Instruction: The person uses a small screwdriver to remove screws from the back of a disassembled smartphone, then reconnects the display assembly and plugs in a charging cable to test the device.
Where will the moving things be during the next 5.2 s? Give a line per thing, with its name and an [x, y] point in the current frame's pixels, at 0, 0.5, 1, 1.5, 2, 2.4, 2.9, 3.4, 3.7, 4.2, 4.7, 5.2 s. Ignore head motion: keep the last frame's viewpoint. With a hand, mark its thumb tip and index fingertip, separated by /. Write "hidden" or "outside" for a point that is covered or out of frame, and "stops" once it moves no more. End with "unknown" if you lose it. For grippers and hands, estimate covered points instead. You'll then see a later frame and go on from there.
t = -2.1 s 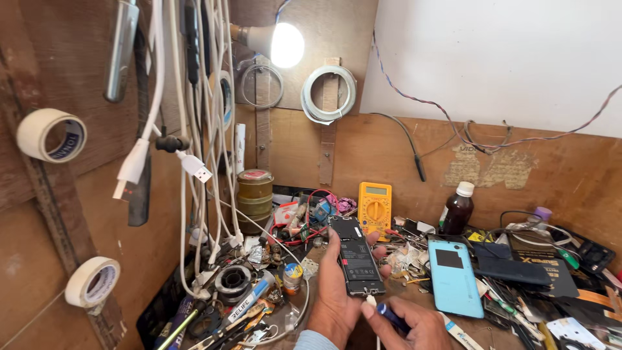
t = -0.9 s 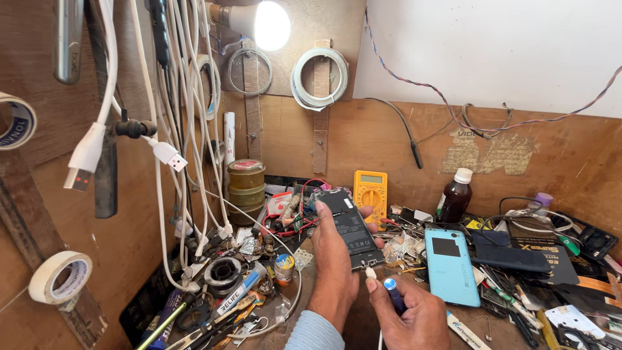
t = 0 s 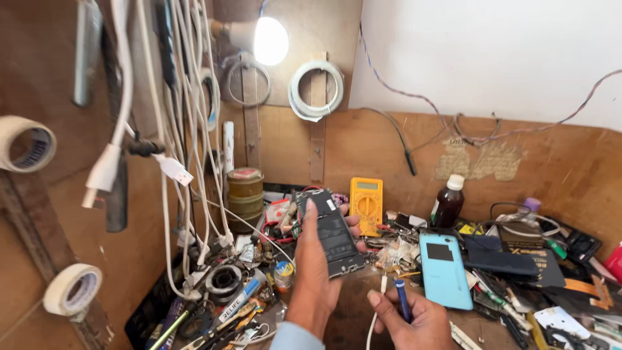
black opened smartphone: [331, 233] [258, 250] [288, 292] [301, 308] [338, 295] [375, 292] [351, 280] [362, 284] [364, 287] [374, 301] [373, 300] [375, 305]
small blue screwdriver: [403, 299] [329, 224] [292, 233] [403, 258] [428, 294] [426, 260] [421, 265] [420, 266] [418, 268] [435, 262] [426, 244] [423, 248]
white charging cable: [378, 306] [283, 317] [277, 306] [272, 296] stops
left hand: [306, 204]/[343, 206] [235, 216]/[277, 214] [271, 260]/[303, 263] [293, 273]/[310, 283] [305, 263]/[343, 275] [339, 269]/[376, 269] [319, 257]/[360, 259] [329, 259]/[368, 259] [332, 256]/[368, 257] [375, 283]/[375, 269] [376, 290]/[363, 244] [378, 296]/[368, 253]
right hand: [372, 297]/[376, 310] [303, 248]/[311, 253] [291, 249]/[293, 242] [379, 270]/[390, 282] [415, 297]/[425, 295] [424, 253]/[419, 256] [423, 257]/[420, 252] [417, 264]/[426, 250] [415, 267]/[439, 237] [433, 258]/[458, 234] [424, 238]/[451, 214] [419, 248]/[444, 221]

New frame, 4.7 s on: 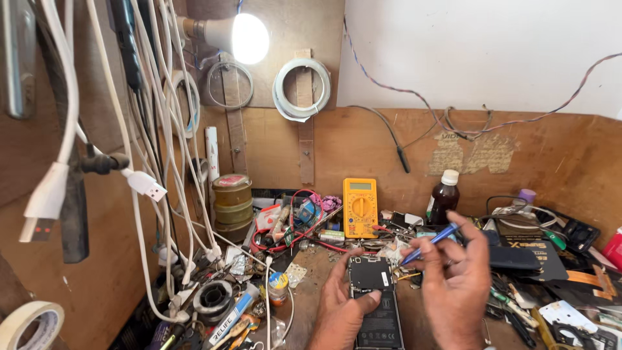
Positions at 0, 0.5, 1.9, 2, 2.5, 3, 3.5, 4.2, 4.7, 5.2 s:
black opened smartphone: [376, 306] [379, 312] [378, 315] [378, 315] [376, 316] [374, 317] [373, 317] [373, 319] [378, 317] [381, 316]
small blue screwdriver: [428, 245] [425, 249] [411, 259] [411, 258] [407, 256] [409, 256] [406, 257] [409, 257] [423, 252] [410, 258]
left hand: [378, 296]/[361, 247] [381, 302]/[368, 257] [380, 303]/[364, 261] [380, 303]/[365, 261] [375, 295]/[363, 261] [373, 296]/[363, 263] [372, 295]/[360, 263] [372, 297]/[361, 265] [371, 303]/[361, 271] [377, 303]/[376, 266]
right hand: [425, 238]/[451, 211] [421, 249]/[444, 219] [404, 260]/[424, 228] [401, 261]/[423, 226] [400, 263]/[417, 222] [395, 267]/[417, 226] [389, 270]/[416, 227] [392, 268]/[417, 225] [411, 256]/[443, 216] [396, 265]/[425, 222]

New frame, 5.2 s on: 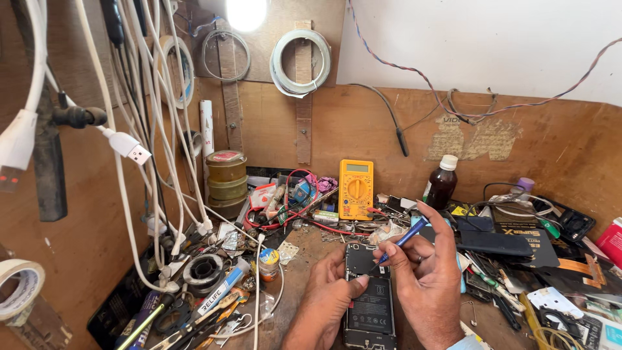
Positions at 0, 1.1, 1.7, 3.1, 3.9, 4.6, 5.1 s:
small blue screwdriver: [402, 240] [384, 239] [371, 241] [371, 241] [373, 242] [378, 241] [375, 237]
left hand: [367, 284]/[368, 248] [371, 281]/[374, 254] [374, 279]/[374, 258] stops
right hand: [388, 247]/[420, 205] [375, 246]/[402, 205] [358, 253]/[381, 207] [367, 244]/[382, 204] [372, 243]/[383, 210] [374, 244]/[388, 207] [362, 249]/[381, 206]

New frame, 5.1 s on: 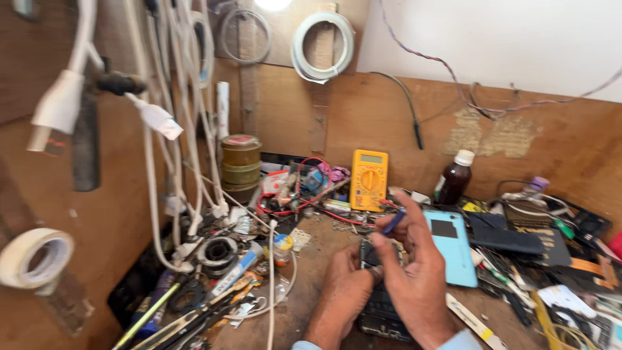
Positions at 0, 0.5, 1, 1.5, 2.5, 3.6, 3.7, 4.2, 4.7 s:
black opened smartphone: [380, 295] [380, 294] [381, 290] [376, 289] [378, 293] [384, 288] [383, 288] [383, 307] [383, 316]
small blue screwdriver: [391, 227] [388, 231] [391, 230] [390, 230] [392, 228] [414, 231] [426, 237] [390, 263] [371, 265]
left hand: [382, 270]/[383, 253] [381, 271]/[381, 257] [383, 269]/[386, 256] [381, 271]/[385, 257] [380, 269]/[381, 255] [379, 270]/[378, 253] [380, 269]/[380, 253] [375, 286]/[375, 270] [376, 287]/[380, 276]
right hand: [377, 238]/[398, 196] [375, 233]/[391, 200] [379, 233]/[396, 195] [383, 237]/[401, 196] [376, 236]/[399, 197] [405, 238]/[438, 197] [416, 246]/[449, 202] [378, 271]/[383, 266] [367, 274]/[367, 266]

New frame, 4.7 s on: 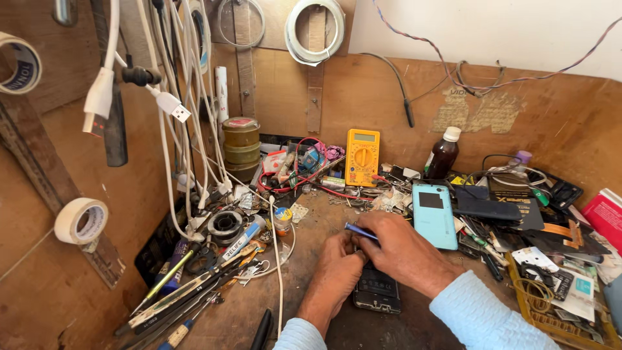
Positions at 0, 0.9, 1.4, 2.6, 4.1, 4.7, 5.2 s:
small blue screwdriver: [363, 232] [411, 248] [422, 198] [409, 218] [402, 219] [403, 218] [409, 219]
left hand: [368, 252]/[372, 243] [367, 248]/[362, 231] [370, 246]/[362, 224] [365, 249]/[358, 227] stops
right hand: [359, 240]/[360, 233] [405, 253]/[412, 251] [418, 207]/[408, 204] [406, 216]/[426, 191] [390, 231]/[409, 189] [383, 230]/[409, 190] [391, 232]/[415, 193]

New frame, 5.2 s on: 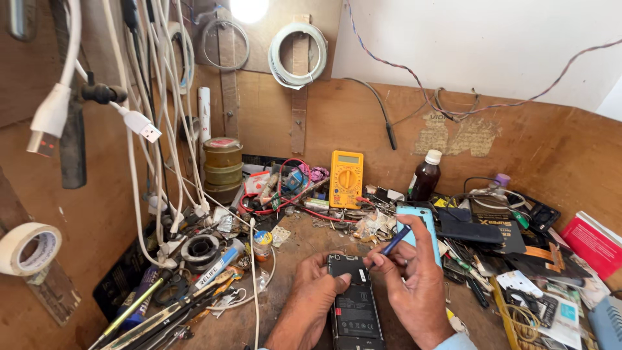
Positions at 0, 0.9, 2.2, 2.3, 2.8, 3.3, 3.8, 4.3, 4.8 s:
left hand: [348, 278]/[342, 256] [348, 279]/[341, 257] [350, 288]/[342, 252] [350, 288]/[344, 251] [351, 287]/[343, 252] [350, 287]/[341, 252] [350, 287]/[344, 252] [360, 277]/[349, 256] [361, 278]/[347, 257]
right hand: [374, 257]/[398, 216] [378, 251]/[400, 216] [388, 241]/[400, 213] [392, 241]/[401, 212] [389, 243]/[401, 216] [391, 240]/[404, 213] [398, 241]/[412, 206] [380, 246]/[405, 207] [385, 245]/[406, 212]

